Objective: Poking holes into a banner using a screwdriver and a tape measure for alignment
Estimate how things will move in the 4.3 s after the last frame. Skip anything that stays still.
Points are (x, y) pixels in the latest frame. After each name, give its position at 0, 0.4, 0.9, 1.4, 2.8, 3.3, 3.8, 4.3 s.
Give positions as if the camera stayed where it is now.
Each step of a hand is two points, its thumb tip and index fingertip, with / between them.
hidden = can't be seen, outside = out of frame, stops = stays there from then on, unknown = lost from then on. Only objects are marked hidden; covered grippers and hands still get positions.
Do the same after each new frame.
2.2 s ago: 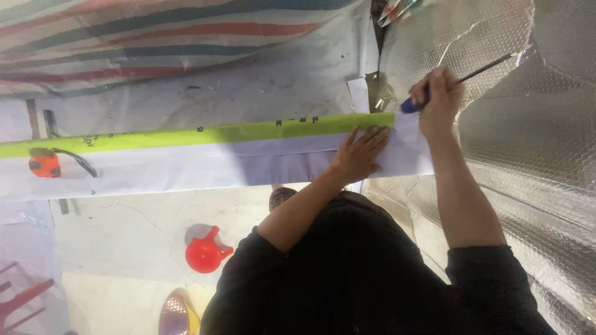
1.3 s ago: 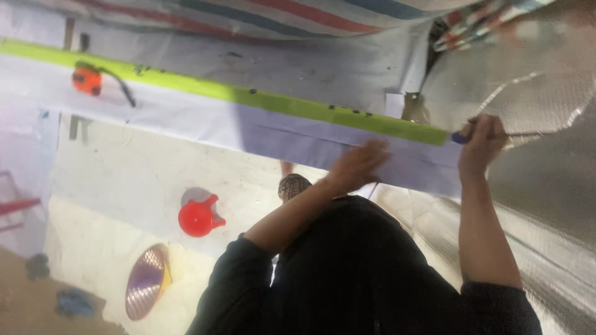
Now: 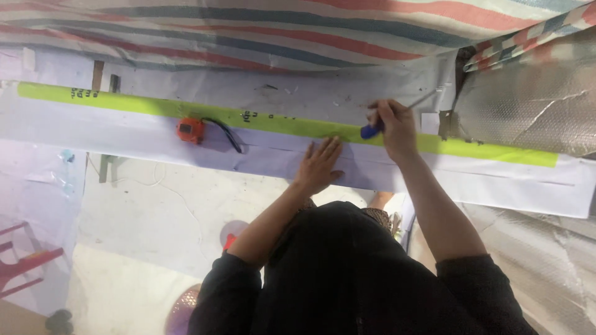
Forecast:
blue and orange screwdriver: (400, 111) (356, 104) (347, 109) (301, 94) (468, 174) (400, 115) (415, 127) (427, 150)
left hand: (342, 176)/(342, 146) (338, 180)/(341, 151) (298, 164)/(294, 136) (297, 169)/(292, 142) (371, 187)/(376, 156) (376, 190)/(376, 160) (378, 199)/(376, 160) (372, 199)/(374, 169)
right hand: (380, 101)/(370, 104) (339, 91)/(330, 88) (330, 97)/(323, 97) (280, 86)/(272, 88) (442, 162)/(431, 157) (380, 102)/(370, 103) (393, 116)/(382, 117) (406, 137)/(398, 135)

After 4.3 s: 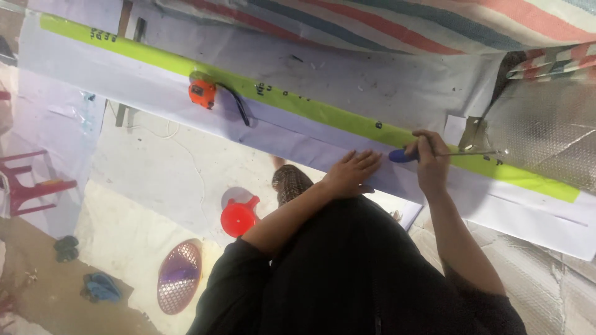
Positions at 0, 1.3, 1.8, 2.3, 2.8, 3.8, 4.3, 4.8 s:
blue and orange screwdriver: (441, 154) (287, 135) (289, 154) (265, 90) (280, 118) (261, 100) (248, 95) (273, 131)
left hand: (374, 193)/(381, 163) (252, 92)/(259, 72) (244, 109)/(250, 85) (243, 124)/(250, 99) (255, 91)/(263, 82) (244, 138)/(251, 111) (244, 143)/(251, 117) (244, 92)/(252, 76)
right hand: (422, 137)/(414, 133) (271, 145)/(310, 129) (265, 164)/(299, 149) (251, 87)/(262, 80) (268, 137)/(286, 113) (238, 87)/(247, 82) (229, 93)/(244, 89) (264, 145)/(277, 126)

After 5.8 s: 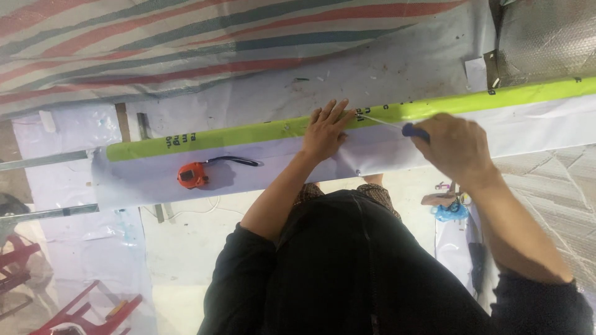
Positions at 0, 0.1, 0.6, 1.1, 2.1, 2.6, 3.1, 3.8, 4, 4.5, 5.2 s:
blue and orange screwdriver: (407, 129) (404, 120) (391, 100) (391, 103) (409, 124) (399, 166) (394, 169) (391, 177) (392, 186) (396, 170) (395, 176)
left hand: (343, 135)/(353, 111) (344, 135)/(354, 111) (345, 136)/(354, 110) (349, 152)/(353, 129) (352, 169)/(355, 144) (340, 180)/(355, 168) (341, 182)/(356, 168) (341, 181)/(356, 167) (341, 180)/(357, 167) (345, 179)/(357, 164) (351, 177)/(357, 164)
right hand: (408, 134)/(420, 128) (410, 132)/(412, 112) (406, 98)/(406, 87) (405, 106)/(407, 89) (419, 136)/(434, 119) (410, 169)/(415, 161) (405, 173)/(410, 161) (399, 191)/(400, 177) (406, 209)/(394, 200) (414, 190)/(402, 168) (412, 200)/(416, 167)

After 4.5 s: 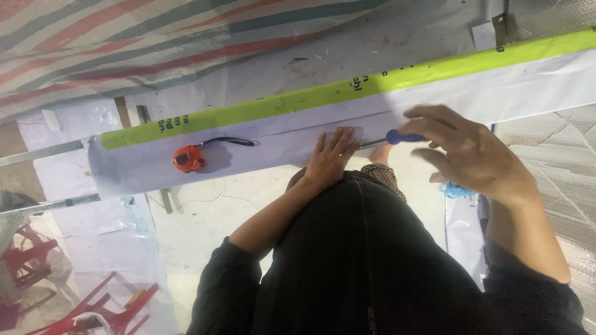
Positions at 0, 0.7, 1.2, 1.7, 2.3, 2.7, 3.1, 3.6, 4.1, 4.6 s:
blue and orange screwdriver: (394, 138) (393, 144) (398, 144) (425, 135) outside outside outside (576, 78) outside outside
white banner with lime-green edge: (400, 106) (400, 106) (400, 106) (400, 106) (400, 106) (400, 106) (400, 106) (403, 107) (413, 102) (408, 105)
left hand: (345, 157)/(358, 141) (351, 154)/(358, 141) (345, 158)/(359, 141) (342, 160)/(358, 142) (407, 111)/(419, 75) (456, 98)/(471, 77) (481, 92)/(486, 86) (473, 83)/(477, 79) (492, 73)/(505, 43) (445, 70)/(450, 75)
right hand: (415, 158)/(401, 135) (412, 168)/(416, 133) (412, 162)/(420, 133) (445, 141)/(461, 121) outside outside outside/(580, 89) (571, 75)/(559, 72) (584, 28)/(577, 39) (584, 29)/(579, 43)

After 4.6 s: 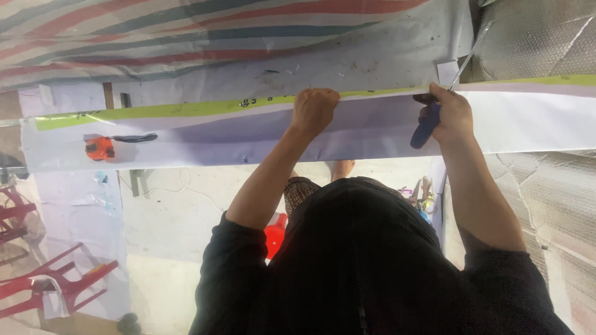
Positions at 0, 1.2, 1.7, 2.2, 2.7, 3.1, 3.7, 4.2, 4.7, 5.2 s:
blue and orange screwdriver: (447, 91) (383, 103) (371, 106) (343, 113) (270, 111) (270, 112) (290, 144) (246, 167) (221, 139) (215, 119)
white banner with lime-green edge: (287, 129) (287, 131) (283, 130) (270, 130) (265, 131) (265, 130) (237, 131) stops
left hand: (325, 103)/(328, 108) (333, 130)/(338, 121) (266, 134)/(266, 124) (258, 147)/(246, 124) (238, 139)/(238, 133) (250, 114)/(255, 105) (238, 125)/(235, 100) (236, 133)/(239, 112) (238, 112)/(242, 100) (242, 119)/(243, 104)
right hand: (429, 85)/(426, 96) (381, 102)/(370, 87) (368, 108)/(360, 90) (340, 111)/(331, 94) (262, 113)/(259, 98) (268, 110)/(261, 101) (271, 157)/(288, 134) (240, 192)/(254, 156) (227, 146)/(241, 139) (225, 122)/(229, 120)

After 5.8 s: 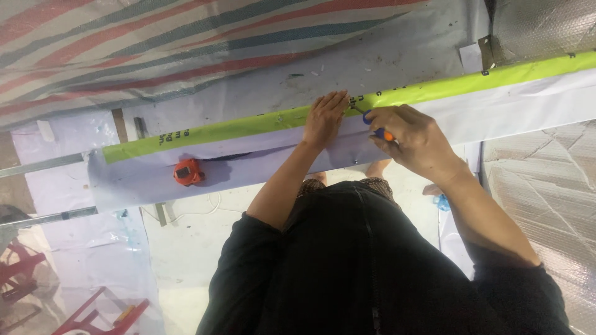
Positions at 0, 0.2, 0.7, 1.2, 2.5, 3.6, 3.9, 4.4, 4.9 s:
blue and orange screwdriver: (372, 119) (383, 97) (382, 97) (382, 102) (408, 153) (402, 158) (408, 156) (418, 156) (415, 154)
left hand: (341, 114)/(348, 98) (341, 116)/(348, 98) (338, 117)/(348, 95) (336, 120)/(346, 99) (338, 171)/(351, 159) (338, 175)/(350, 158) (335, 171)/(351, 157) (338, 177)/(352, 156) (339, 176)/(351, 155)
right hand: (371, 134)/(373, 127) (382, 99)/(395, 84) (391, 100)/(396, 88) (395, 110)/(403, 94) (422, 149)/(434, 139) (412, 183)/(418, 158) (429, 170)/(427, 145) (438, 153)/(441, 146) (434, 154)/(434, 136)

